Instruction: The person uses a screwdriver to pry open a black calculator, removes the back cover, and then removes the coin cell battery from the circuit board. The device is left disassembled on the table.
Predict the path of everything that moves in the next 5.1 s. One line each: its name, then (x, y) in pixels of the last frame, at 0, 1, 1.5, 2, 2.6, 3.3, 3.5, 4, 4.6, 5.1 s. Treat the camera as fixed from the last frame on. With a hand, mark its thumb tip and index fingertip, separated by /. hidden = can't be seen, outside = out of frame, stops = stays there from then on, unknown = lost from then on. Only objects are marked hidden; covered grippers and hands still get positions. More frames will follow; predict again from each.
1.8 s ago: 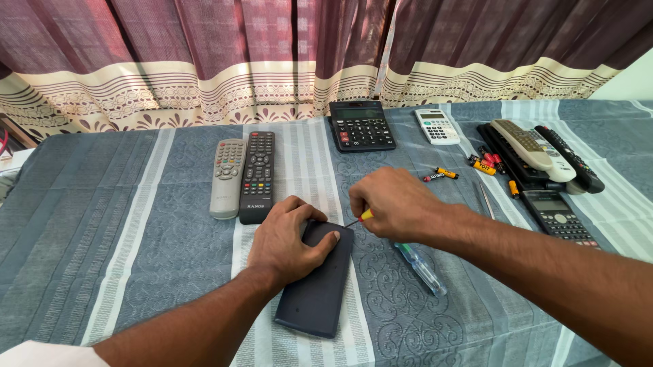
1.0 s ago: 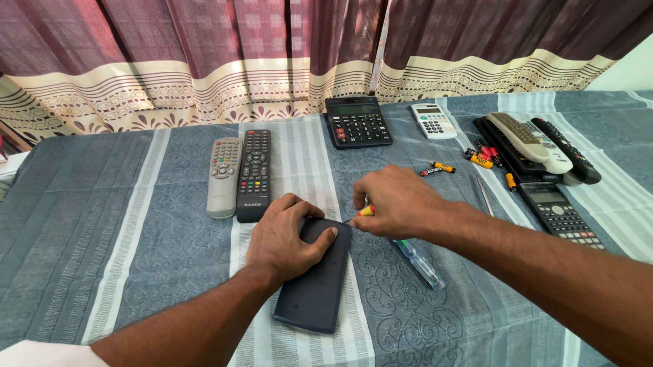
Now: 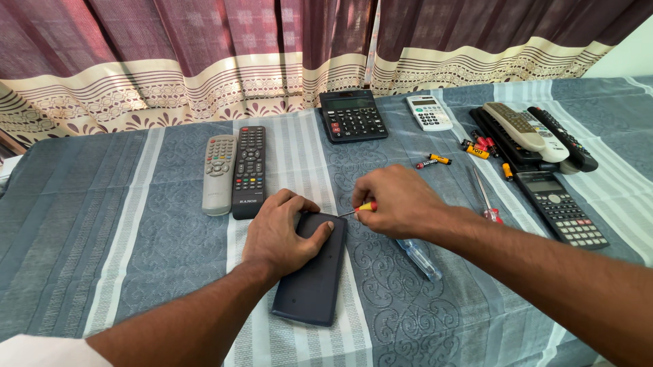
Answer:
dark calculator with plain navy back: (310, 268) (311, 269) (316, 270) (315, 268) (316, 269) (315, 267) (313, 267) (312, 267) (315, 269) (316, 250)
small red and yellow screwdriver: (373, 205) (378, 247) (384, 246) (384, 246) (384, 246) (385, 247) (382, 257) (379, 255) (375, 252) (380, 257)
left hand: (329, 228)/(314, 214) (326, 230)/(312, 215) (331, 235)/(311, 209) (331, 233)/(312, 214) (332, 233)/(312, 215) (313, 223)/(311, 212) (304, 218)/(308, 207) (270, 252)/(276, 224) (278, 249)/(283, 228) (277, 233)/(279, 240)
right hand: (360, 213)/(360, 206) (362, 229)/(367, 220) (347, 218)/(342, 212) (381, 175)/(381, 173) (375, 186)/(376, 182) (366, 222)/(365, 222) (362, 237)/(358, 239) (353, 247)/(350, 254) (352, 250)/(346, 255) (330, 234)/(325, 221)

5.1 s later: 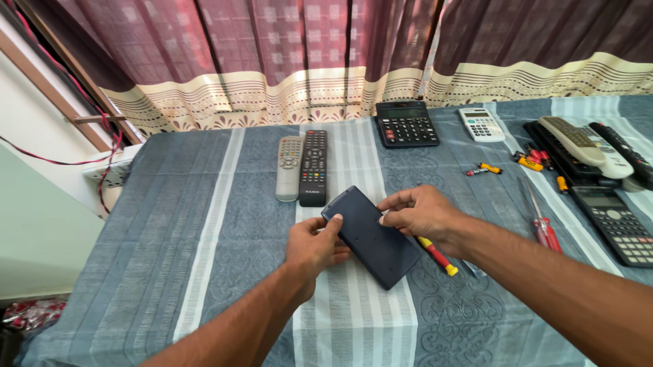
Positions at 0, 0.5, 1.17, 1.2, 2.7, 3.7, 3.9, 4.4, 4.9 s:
dark calculator with plain navy back: (370, 236) (355, 230) (360, 229) (360, 229) stops
small red and yellow screwdriver: (430, 248) (428, 250) (431, 251) (431, 251) (430, 216) (431, 218) (431, 217) (431, 213) (438, 212)
left hand: (339, 217)/(338, 225) (320, 225)/(328, 237) (335, 243)/(308, 229) (336, 243)/(309, 229) (381, 254)/(362, 223) (382, 244)/(377, 218) (382, 245)/(377, 217) (384, 246)/(365, 212) (385, 247)/(374, 218)
right hand: (384, 223)/(379, 213) (369, 259)/(367, 206) (391, 257)/(366, 214) (391, 257)/(366, 215) (417, 216)/(418, 213) (418, 227)/(414, 225) (418, 225)/(414, 222) (417, 221)/(423, 219) (428, 222)/(434, 218)

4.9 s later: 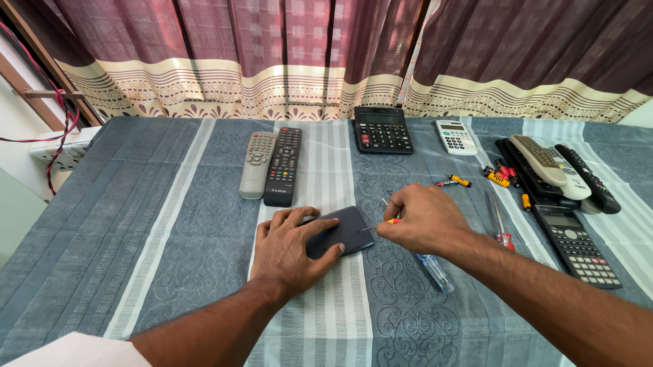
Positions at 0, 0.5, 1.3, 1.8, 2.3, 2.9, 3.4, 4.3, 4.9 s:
small red and yellow screwdriver: (396, 221) (389, 219) (390, 221) (390, 218) stops
left hand: (341, 253)/(334, 223) (339, 254)/(333, 225) (339, 253)/(333, 223) (339, 253)/(333, 223) (339, 254)/(333, 224) (339, 252)/(333, 222) (354, 241)/(353, 216) (356, 247)/(350, 223) (357, 248)/(351, 224)
right hand: (386, 231)/(393, 227) (380, 231)/(384, 222) (391, 228)/(380, 222) (381, 225)/(379, 223) (379, 226)/(376, 224) (380, 228)/(376, 225) (374, 222)/(391, 225) (383, 223)/(376, 220) (381, 225)/(382, 229)

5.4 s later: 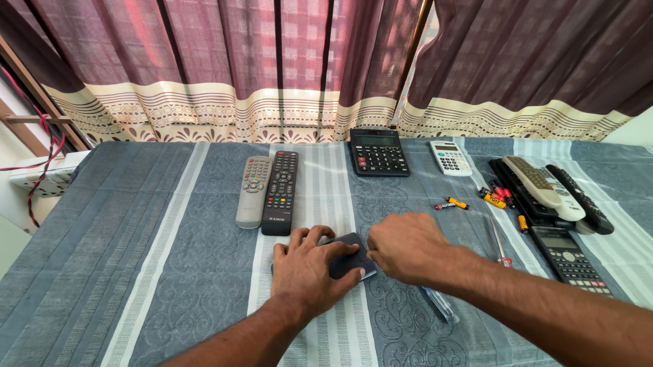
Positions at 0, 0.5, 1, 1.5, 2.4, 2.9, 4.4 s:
small red and yellow screwdriver: hidden hidden hidden hidden (379, 239) (390, 243) (400, 263)
left hand: (360, 280)/(352, 255) (360, 280)/(351, 252) (359, 280)/(351, 255) (353, 278)/(348, 251) (343, 276)/(342, 250) (351, 279)/(347, 252) (362, 280)/(343, 236)
right hand: (370, 260)/(381, 260) (371, 259)/(372, 258) (371, 258)/(378, 254) (375, 254)/(375, 257) (359, 255)/(362, 255) (366, 258)/(369, 261) (379, 261)/(376, 255)

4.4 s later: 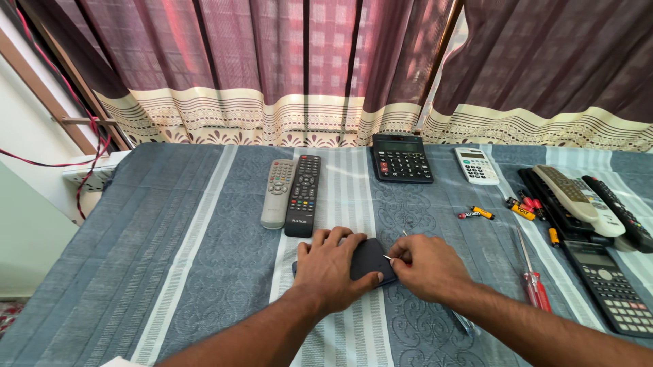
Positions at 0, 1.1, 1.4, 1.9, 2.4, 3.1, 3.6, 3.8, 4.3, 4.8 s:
dark calculator with plain navy back: (345, 268) (341, 275) (338, 268) (334, 235) (335, 246) (342, 243) (348, 252) (347, 253) (341, 266) (336, 270)
small red and yellow screwdriver: (418, 268) (407, 254) (408, 246) (409, 270) (410, 270) (419, 263) (422, 255) (424, 255) (428, 264) (412, 258)
left hand: (379, 283)/(361, 238) (381, 286)/(351, 231) (370, 254)/(350, 225) (366, 227)/(372, 202) (360, 247)/(367, 222) (368, 229)/(361, 202) (376, 238)/(369, 214) (375, 240)/(369, 217) (365, 249)/(359, 222) (367, 263)/(360, 232)
right hand: (396, 265)/(394, 259) (376, 257)/(383, 254) (380, 245)/(381, 236) (393, 246)/(375, 241) (398, 246)/(390, 238) (385, 246)/(385, 239) (382, 240)/(384, 247) (385, 242)/(386, 246) (404, 248)/(404, 245) (397, 259)/(392, 256)

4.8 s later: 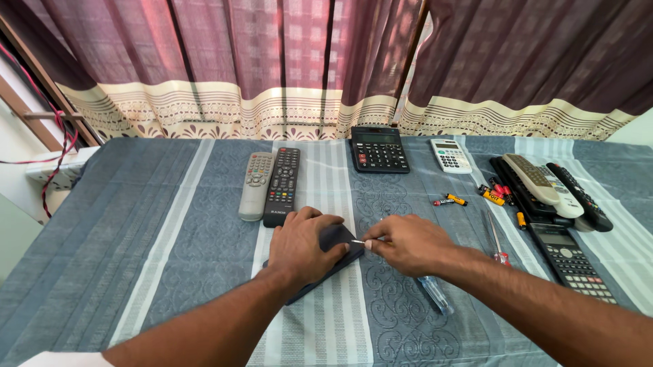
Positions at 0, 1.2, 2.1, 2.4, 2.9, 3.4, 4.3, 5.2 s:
small red and yellow screwdriver: (388, 246) (367, 217) (361, 211) (359, 214) (359, 207) (363, 211) stops
right hand: (373, 247)/(369, 245) (361, 230)/(355, 228) (357, 223)/(350, 208) (363, 223)/(342, 219) (356, 218)/(341, 206) (348, 204)/(354, 200) (358, 217)/(342, 208) (353, 223)/(345, 208)

